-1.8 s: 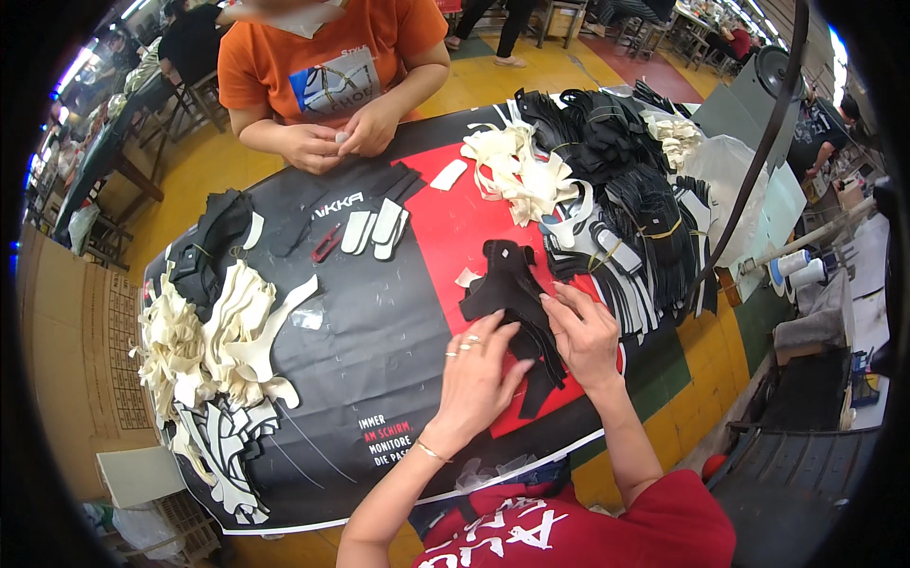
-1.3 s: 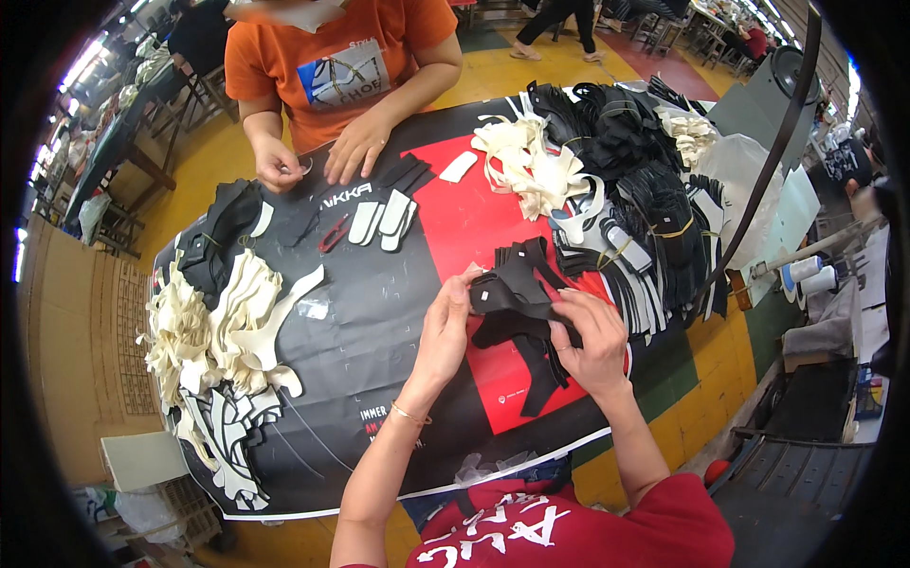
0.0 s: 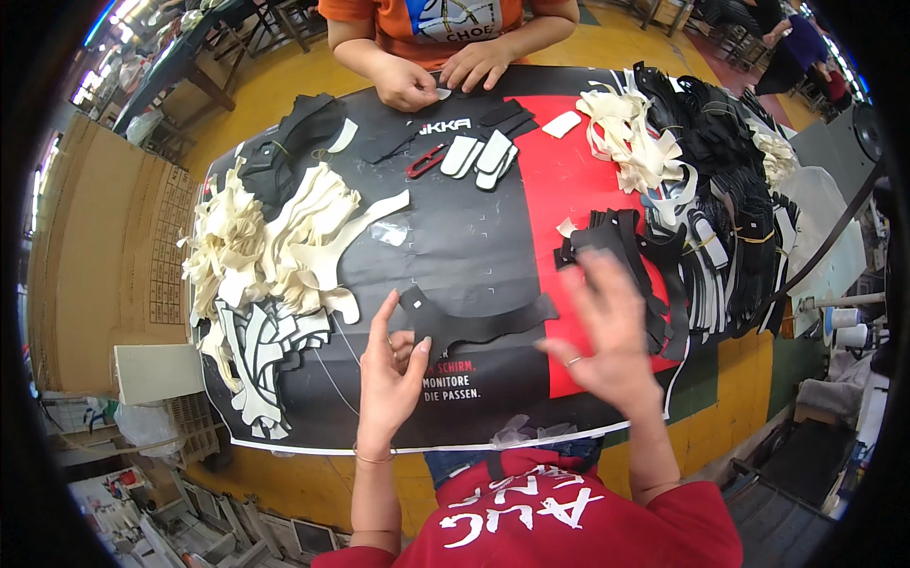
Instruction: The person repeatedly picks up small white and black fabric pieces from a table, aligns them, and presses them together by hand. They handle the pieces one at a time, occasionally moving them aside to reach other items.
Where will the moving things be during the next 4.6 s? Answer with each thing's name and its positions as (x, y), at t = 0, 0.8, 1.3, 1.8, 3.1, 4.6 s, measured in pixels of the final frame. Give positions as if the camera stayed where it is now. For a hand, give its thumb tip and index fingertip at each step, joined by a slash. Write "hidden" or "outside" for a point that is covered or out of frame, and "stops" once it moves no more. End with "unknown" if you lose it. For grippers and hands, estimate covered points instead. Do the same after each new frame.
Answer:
stack of black fabric pieces: (614, 244) (614, 244) (625, 248) (629, 245) (756, 279) (439, 242)
left hand: (421, 344)/(392, 295) (371, 337)/(406, 308) (512, 351)/(513, 322) (583, 325)/(594, 285) (603, 308)/(599, 253) (454, 358)/(446, 324)
right hand: (556, 342)/(577, 275) (611, 298)/(639, 267) (616, 291)/(632, 270) (619, 291)/(632, 278) (712, 310)/(700, 300) (485, 234)/(509, 236)

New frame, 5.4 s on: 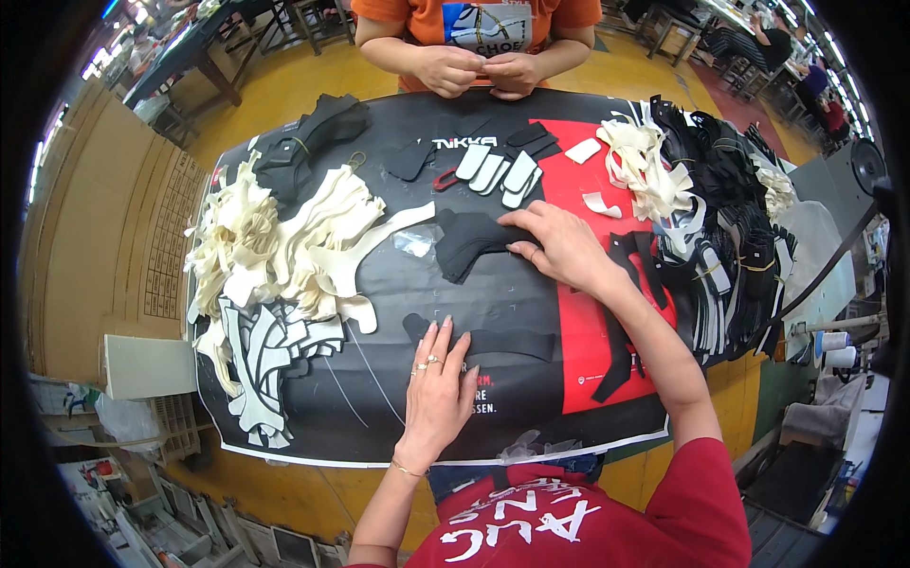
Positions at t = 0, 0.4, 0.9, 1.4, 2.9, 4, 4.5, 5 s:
black curved fabric piece: (476, 341) (476, 341) (476, 341) (476, 341) (476, 341) (434, 347) (418, 346) (414, 350)
stack of black fabric pieces: (486, 237) (487, 319) (491, 245) (498, 245) (487, 250) (499, 242) stops
black curved fabric piece: hidden hidden hidden hidden (499, 225) (574, 356) (522, 352) (522, 352)
left hand: (472, 372)/(464, 337) (454, 341)/(431, 278) (450, 285)/(459, 255) (474, 290)/(465, 257) (451, 263)/(437, 221) (496, 380)/(482, 332) (512, 386)/(495, 329) (482, 399)/(453, 346)
right hand: (514, 250)/(508, 226) (529, 330)/(522, 325) (540, 283)/(533, 273) (537, 278)/(532, 251) (486, 223)/(487, 219) (651, 284)/(685, 275) (675, 322)/(682, 284) (561, 362)/(560, 313)

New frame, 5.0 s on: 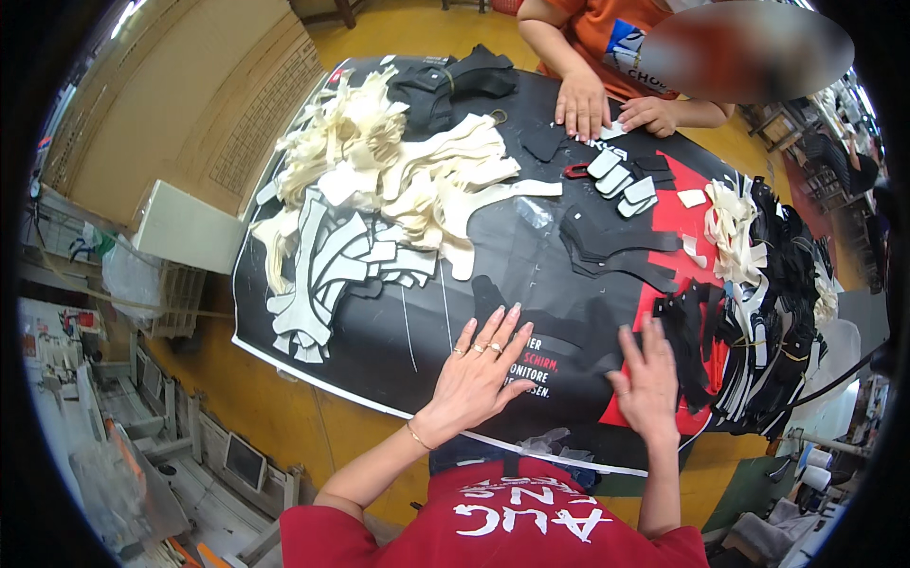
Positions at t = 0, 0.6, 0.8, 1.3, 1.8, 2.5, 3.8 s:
white curved fabric piece: (464, 207) (464, 207) (463, 201) (593, 272) (548, 323) (572, 328) (564, 252)
left hand: (531, 383)/(525, 323) (511, 364)/(507, 324) (509, 358)/(507, 325) (526, 364)/(531, 340) (522, 348)/(525, 341) (549, 363)/(555, 344) (510, 257)/(530, 264)
right hand: (607, 375)/(624, 330) (505, 234)/(487, 212) (477, 222)/(465, 207) (602, 314)/(601, 292) (548, 352)/(553, 329) (564, 371)/(568, 360) (744, 362)/(740, 335)

